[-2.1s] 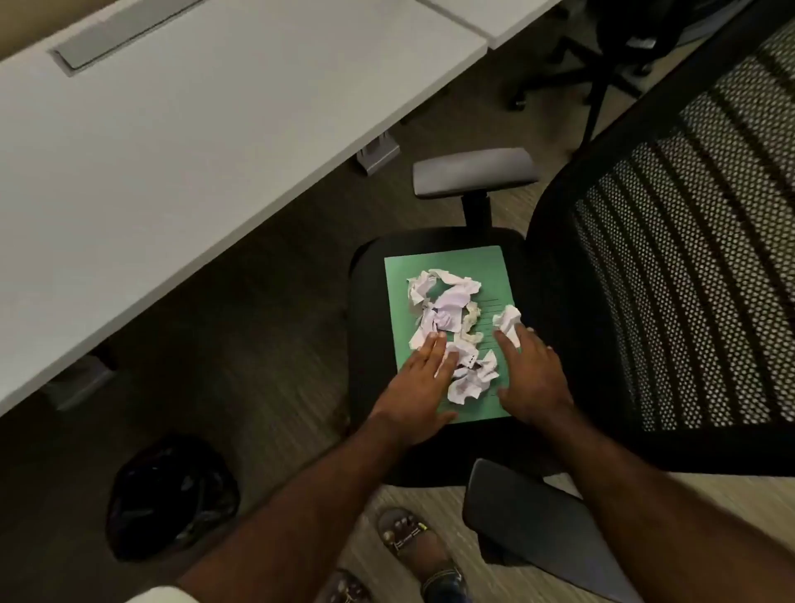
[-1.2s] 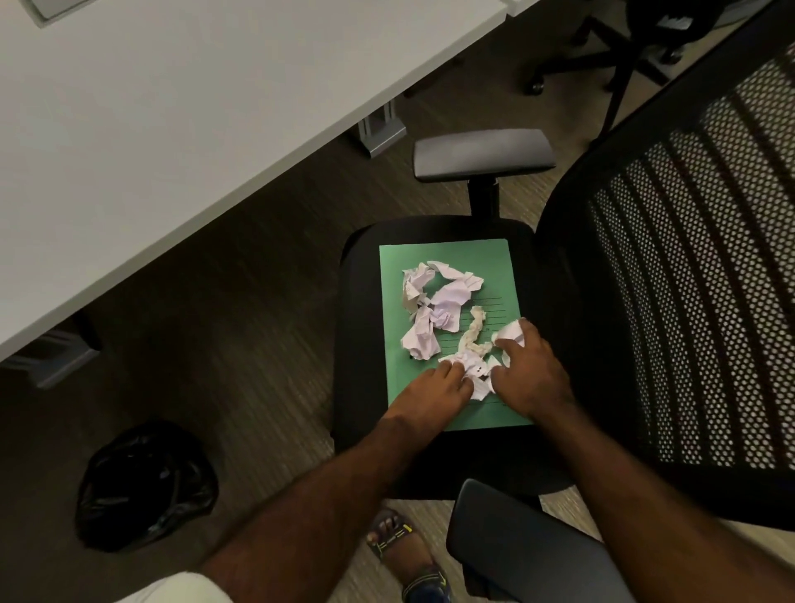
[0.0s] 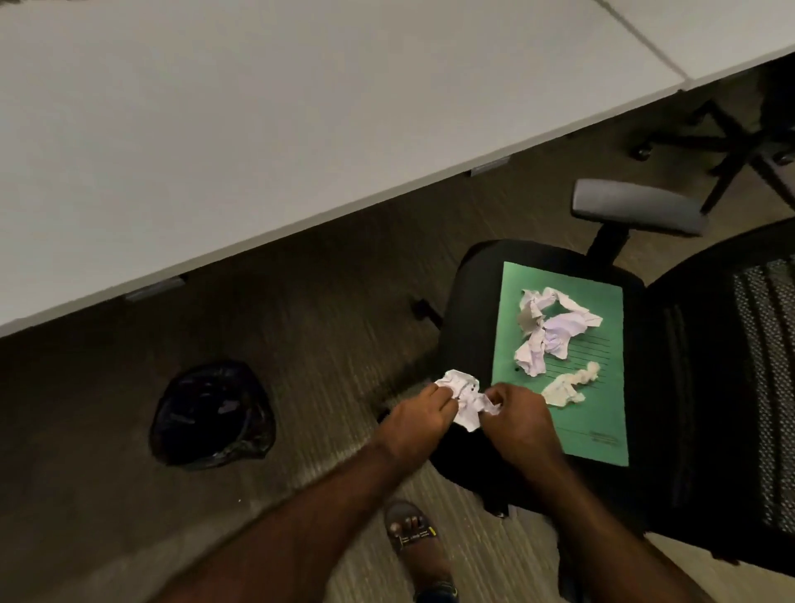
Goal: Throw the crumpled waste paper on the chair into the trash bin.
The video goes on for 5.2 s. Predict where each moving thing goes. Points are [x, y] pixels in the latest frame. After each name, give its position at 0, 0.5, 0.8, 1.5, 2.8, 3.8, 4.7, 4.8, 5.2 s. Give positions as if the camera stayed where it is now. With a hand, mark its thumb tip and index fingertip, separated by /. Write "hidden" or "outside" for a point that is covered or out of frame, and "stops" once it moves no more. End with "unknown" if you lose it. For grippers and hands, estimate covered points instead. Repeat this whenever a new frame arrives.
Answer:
crumpled white paper: [462, 395] [242, 409] [151, 421] [103, 420] [204, 409] hidden hidden hidden hidden
small white paper ball: [491, 405] [337, 407] [273, 408] [247, 400] [315, 394] stops
narrow crumpled lilac paper: [530, 354] [530, 354] [530, 354] [530, 354] [530, 354] [534, 359] [465, 374] [445, 374] [321, 391]
crumpled cream paper: [569, 385] [569, 385] [569, 385] [569, 385] [569, 385] [553, 396] [492, 401] [476, 396] [364, 399]
left hand: [442, 431]/[452, 412] [254, 448]/[258, 427] [177, 460]/[176, 440] [136, 448]/[142, 426] [362, 393]/[362, 374] [523, 381]/[534, 355] [454, 387]/[456, 383] [432, 387]/[435, 383] [308, 416]/[312, 407]
right hand: [484, 411]/[483, 409] [280, 416]/[289, 416] [198, 422]/[208, 420] [159, 416]/[168, 400] [453, 373]/[460, 330] [553, 410]/[555, 383] [506, 405]/[486, 398] [487, 400]/[470, 396] [357, 403]/[348, 400]

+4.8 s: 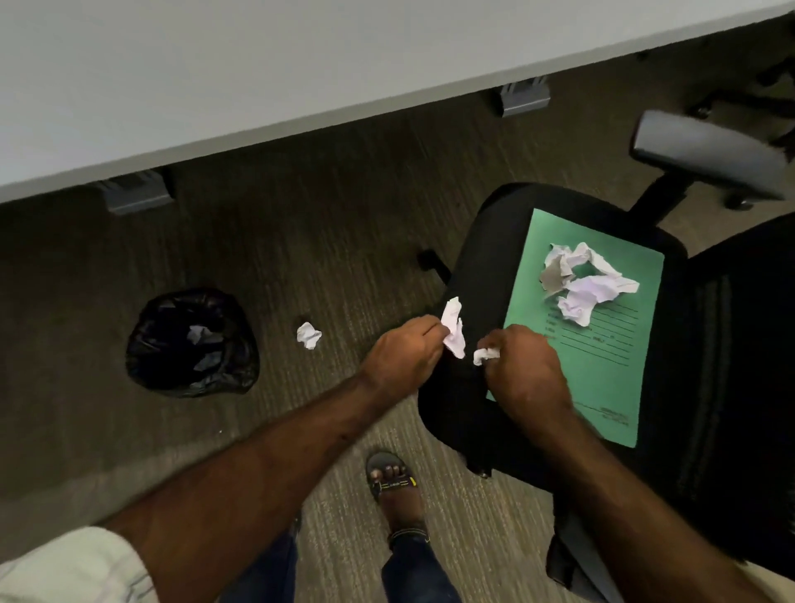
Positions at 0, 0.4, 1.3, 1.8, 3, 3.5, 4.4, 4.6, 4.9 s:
narrow crumpled lilac paper: [453, 327] [291, 330] [120, 356] hidden hidden hidden hidden hidden hidden
crumpled cream paper: [484, 356] [332, 344] [137, 354] hidden hidden hidden hidden hidden hidden
small flat paper scrap: hidden [509, 357] [509, 357] [509, 357] [509, 357] [515, 353] [496, 358] [471, 350] [392, 336]
large crumpled lilac paper: [594, 291] [594, 291] [594, 291] [594, 291] [594, 291] [590, 292] [588, 348] [597, 343] [549, 320]
left hand: [437, 340]/[441, 335] [294, 355]/[299, 346] [138, 371]/[139, 364] [159, 372]/[155, 360] [515, 372]/[519, 325] [519, 362]/[521, 333] [489, 356]/[507, 336] [461, 347]/[479, 328] [384, 338]/[395, 316]
right hand: [499, 362]/[479, 354] [350, 347]/[341, 343] [168, 360]/[162, 332] [182, 369]/[183, 335] [565, 321]/[607, 268] [565, 312]/[595, 262] [584, 348]/[592, 345] [589, 345]/[596, 339] [536, 314]/[542, 308]

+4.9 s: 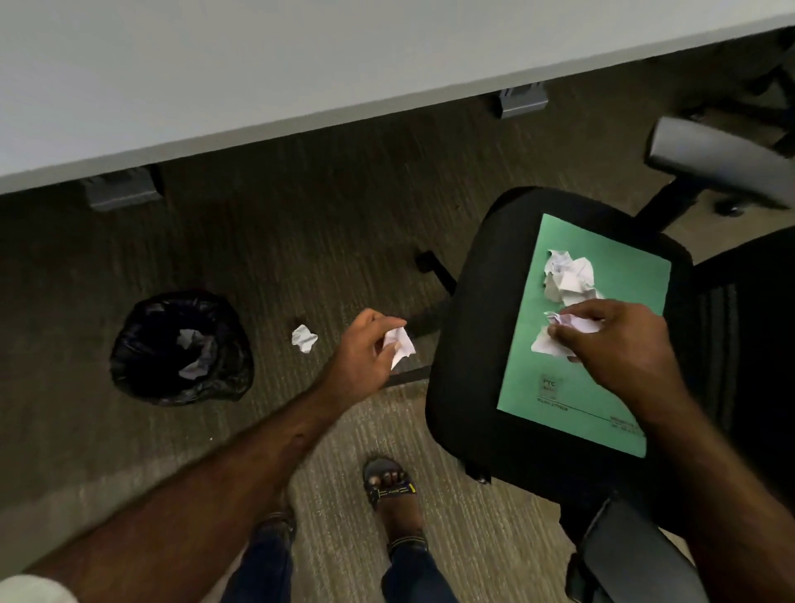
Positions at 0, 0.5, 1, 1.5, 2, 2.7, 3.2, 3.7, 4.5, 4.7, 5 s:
small white paper ball: [303, 338] [303, 338] [303, 338] [303, 338] [303, 338] [303, 338] [303, 338] [303, 338] [303, 353] [290, 350] [245, 339]
small flat paper scrap: [399, 344] [215, 360] [146, 382] [142, 373] hidden hidden hidden hidden hidden hidden hidden
large crumpled lilac paper: [565, 331] [323, 301] [165, 345] [123, 349] hidden hidden hidden hidden hidden hidden hidden
left hand: [391, 347]/[403, 324] [212, 367]/[204, 346] [143, 388]/[127, 375] [140, 380]/[122, 371] [152, 369]/[145, 352] [226, 346]/[205, 315] [238, 340]/[213, 308] [245, 342]/[209, 302] [232, 347]/[189, 310] [234, 354]/[185, 318] [219, 362]/[165, 321]
right hand: [554, 325]/[559, 318] [315, 310]/[320, 303] [162, 350]/[169, 344] [123, 355]/[130, 341] [186, 348]/[189, 337] [258, 351]/[261, 310] [280, 359]/[273, 319] [293, 359]/[278, 330] [295, 355]/[295, 348] [284, 354]/[278, 345] [235, 347]/[228, 334]

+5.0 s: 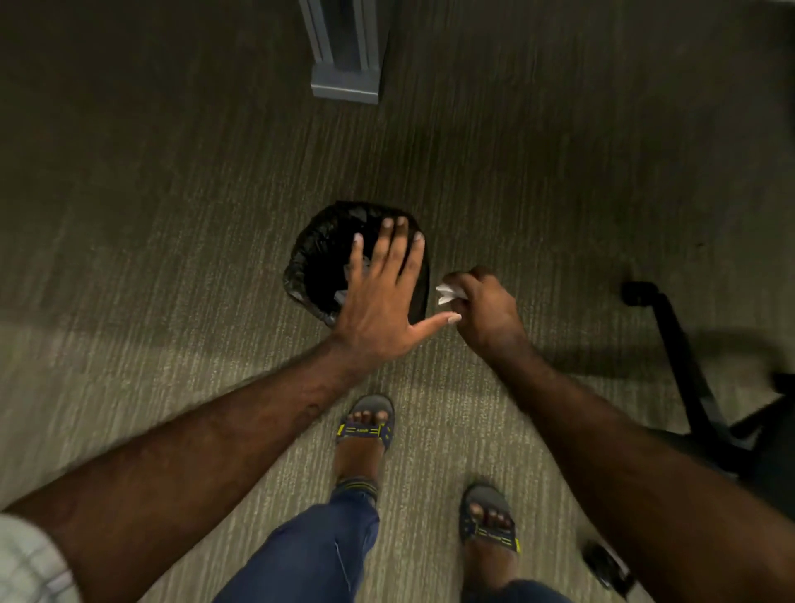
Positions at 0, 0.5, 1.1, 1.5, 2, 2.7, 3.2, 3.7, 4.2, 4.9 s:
small white paper ball: [448, 293] [405, 267] hidden hidden hidden hidden hidden hidden hidden hidden
crumpled white and grey paper: hidden hidden hidden hidden outside outside outside outside [769, 393] [368, 260]
left hand: [454, 313]/[411, 235] [405, 297]/[352, 216] [365, 291]/[322, 228] [414, 293]/[380, 217] [653, 354]/[627, 252] outside outside outside [769, 435]/[794, 313] [364, 299]/[319, 203]
right hand: [453, 300]/[448, 281] [404, 274]/[399, 245] [364, 273]/[372, 224] [404, 283]/[426, 223] [652, 335]/[725, 243] outside outside outside [764, 395]/[739, 370] [355, 275]/[361, 251]

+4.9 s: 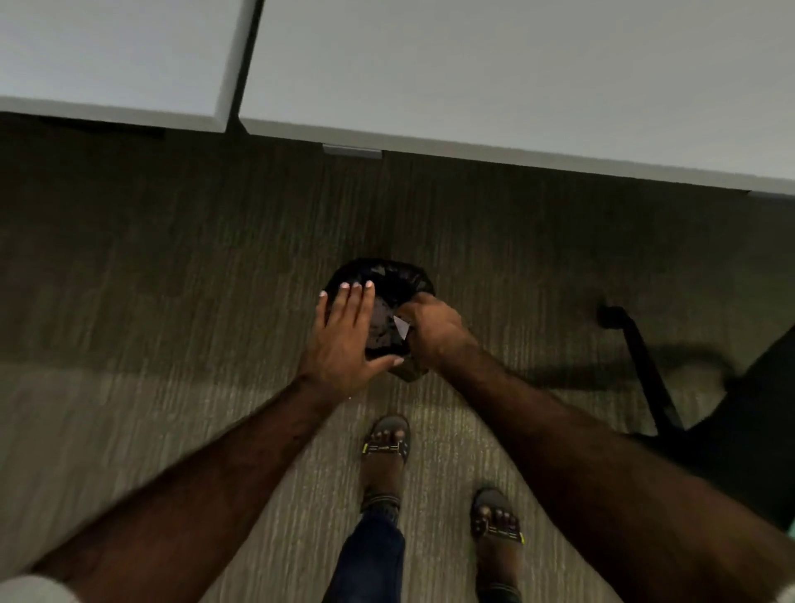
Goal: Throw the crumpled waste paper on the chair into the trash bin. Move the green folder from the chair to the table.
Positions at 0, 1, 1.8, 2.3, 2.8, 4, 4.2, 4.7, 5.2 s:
left hand: [402, 358]/[363, 285] [501, 357]/[475, 274] outside outside outside outside/[775, 241] [771, 145]/[718, 140] outside outside
right hand: [395, 340]/[395, 318] [503, 352]/[528, 298] outside outside outside outside outside outside outside

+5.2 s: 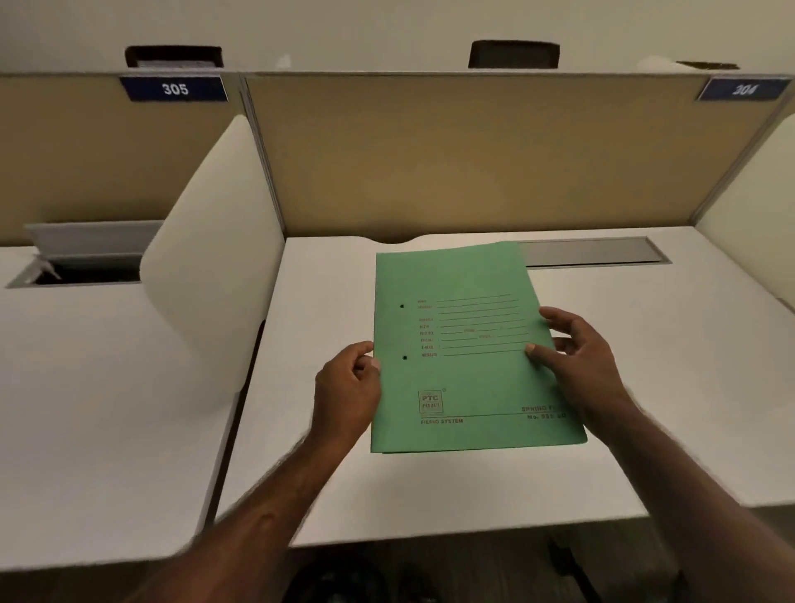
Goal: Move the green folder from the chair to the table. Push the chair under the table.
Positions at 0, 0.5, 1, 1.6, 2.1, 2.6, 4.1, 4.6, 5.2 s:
green folder: [467, 346] [445, 278] [431, 276] [425, 281] stops
left hand: [369, 359]/[374, 344] [383, 292]/[386, 281] [377, 298]/[389, 284] [378, 301]/[388, 292] [385, 302]/[387, 298] [388, 314]/[376, 302] [397, 492]/[377, 452] [461, 573]/[443, 520] outside
right hand: [530, 347]/[542, 309] [503, 295]/[500, 257] [483, 291]/[473, 266] [466, 293]/[463, 276] [462, 294]/[464, 280] [467, 304]/[472, 288] [520, 521]/[545, 472] outside/[675, 594] outside

